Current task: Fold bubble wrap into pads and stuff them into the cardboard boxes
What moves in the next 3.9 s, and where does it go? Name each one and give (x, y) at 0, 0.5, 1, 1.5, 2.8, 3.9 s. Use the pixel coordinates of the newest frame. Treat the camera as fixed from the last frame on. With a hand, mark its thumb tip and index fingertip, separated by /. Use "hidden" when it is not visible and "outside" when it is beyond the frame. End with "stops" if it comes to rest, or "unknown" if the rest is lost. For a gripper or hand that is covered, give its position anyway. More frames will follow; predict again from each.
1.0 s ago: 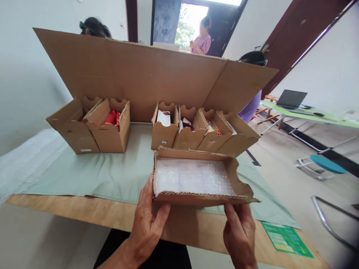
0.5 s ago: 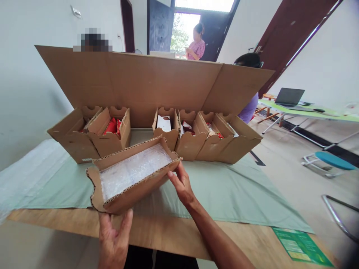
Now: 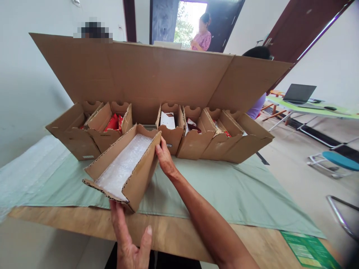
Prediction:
cardboard box lined with bubble wrap: (127, 168) (133, 159) (139, 140) (141, 128) stops
cardboard box with red snack bags: (110, 129) (110, 129) (110, 129) (110, 129) (103, 135) (176, 184)
left hand: (149, 227)/(118, 204) (159, 223)/(139, 200) (154, 185)/(146, 164) (146, 164)/(144, 151) (122, 185)/(124, 179) (135, 194)/(135, 183)
right hand: (155, 144)/(155, 133) (156, 149)/(152, 141) (156, 155)/(154, 152) (154, 157)/(152, 153) (117, 140)/(113, 146) (205, 226)/(203, 200)

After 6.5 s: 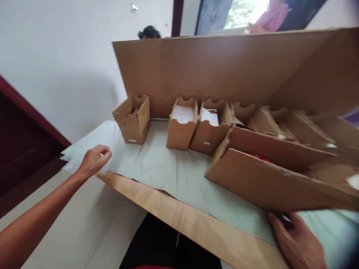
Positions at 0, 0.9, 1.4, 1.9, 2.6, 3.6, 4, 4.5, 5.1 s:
bubble wrap sheet: (109, 149) (196, 212) (203, 221) (231, 234) (212, 229) (213, 231) (211, 230) (219, 214) (213, 210)
left hand: (108, 153)/(109, 154) (181, 223)/(184, 216) (174, 205)/(178, 201) (188, 231)/(203, 218) (194, 190)/(188, 174) (182, 213)/(186, 194) (165, 228)/(192, 226) (192, 206)/(188, 210) (186, 198)/(184, 178)
right hand: (266, 210)/(272, 213) (240, 221)/(234, 212) (242, 230)/(239, 233) (280, 248)/(271, 256) (257, 244)/(252, 228) (266, 255)/(264, 234) outside/(255, 258) (258, 240)/(253, 249) (245, 219)/(248, 211)

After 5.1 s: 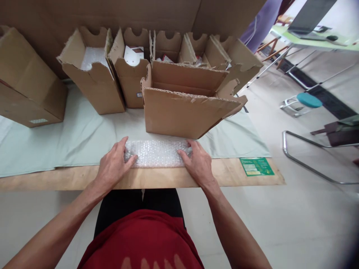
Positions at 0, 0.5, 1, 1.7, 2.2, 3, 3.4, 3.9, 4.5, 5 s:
bubble wrap sheet: (157, 153) (158, 154) (158, 156) (150, 159) (147, 158) (142, 157) (140, 155) stops
left hand: (132, 155)/(127, 138) (130, 155)/(128, 141) (129, 156)/(129, 142) (124, 145)/(128, 133) (127, 142)/(129, 128) (137, 176)/(142, 176) (134, 166)/(134, 158) (130, 170)/(133, 157) (131, 170)/(134, 162) (126, 170)/(133, 166)
right hand: (181, 148)/(183, 142) (181, 150)/(184, 141) (183, 154)/(180, 147) (164, 167)/(164, 149) (163, 166)/(162, 149) (164, 173)/(165, 146) (154, 161)/(152, 154) (155, 163)/(152, 153) (156, 172)/(149, 168) (148, 172)/(145, 164)

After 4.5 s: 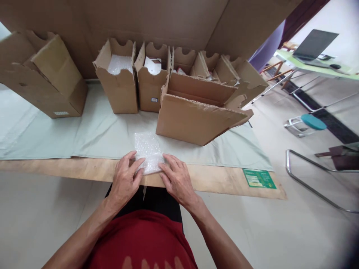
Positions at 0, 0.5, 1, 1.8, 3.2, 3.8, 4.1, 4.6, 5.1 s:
bubble wrap sheet: (149, 154) (150, 151) (152, 151) (154, 149) (144, 148) (144, 161) (163, 170) (223, 157) (231, 97)
left hand: (141, 167)/(144, 160) (136, 166)/(143, 163) (140, 158)/(141, 158) (143, 149)/(139, 155) (139, 148)/(138, 141) (142, 158)/(143, 151) (160, 171)/(163, 160) (169, 107)/(180, 98) (164, 124)/(172, 122)
right hand: (164, 172)/(158, 167) (157, 170)/(155, 163) (161, 164)/(161, 166) (167, 157)/(166, 151) (150, 160)/(146, 153) (153, 166)/(152, 165) (163, 169)/(160, 163) (241, 150)/(240, 148) (243, 90)/(239, 90)

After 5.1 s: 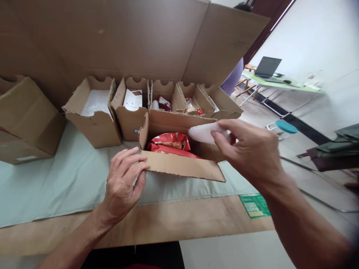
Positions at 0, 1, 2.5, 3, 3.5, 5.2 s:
cardboard box with red snack bags: (181, 148) (177, 144) (139, 167) (154, 168) (133, 170) (49, 132)
bubble wrap sheet: (206, 133) (195, 138) (170, 166) (176, 165) (156, 166) (64, 133)
left hand: (142, 168)/(149, 167) (159, 156)/(151, 144) (109, 202)/(100, 186) (122, 196)/(115, 178) (97, 193)/(95, 174) unknown
right hand: (216, 129)/(212, 126) (192, 166)/(195, 155) unknown

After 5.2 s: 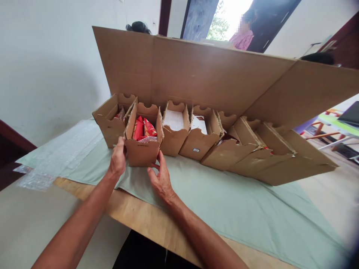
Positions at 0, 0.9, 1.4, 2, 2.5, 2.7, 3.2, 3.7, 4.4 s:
cardboard box with red snack bags: (144, 136) (147, 127) stops
bubble wrap sheet: hidden hidden (58, 157) (104, 191) (188, 204) (190, 191) (193, 207) (198, 218) (198, 231)
right hand: (149, 170)/(158, 150) (153, 177)/(153, 161) (152, 175)/(151, 163) (149, 179)/(145, 174) (200, 206)/(194, 198) (207, 201)/(201, 197) (205, 211)/(200, 213) (212, 208)/(210, 212) (245, 221)/(239, 217)

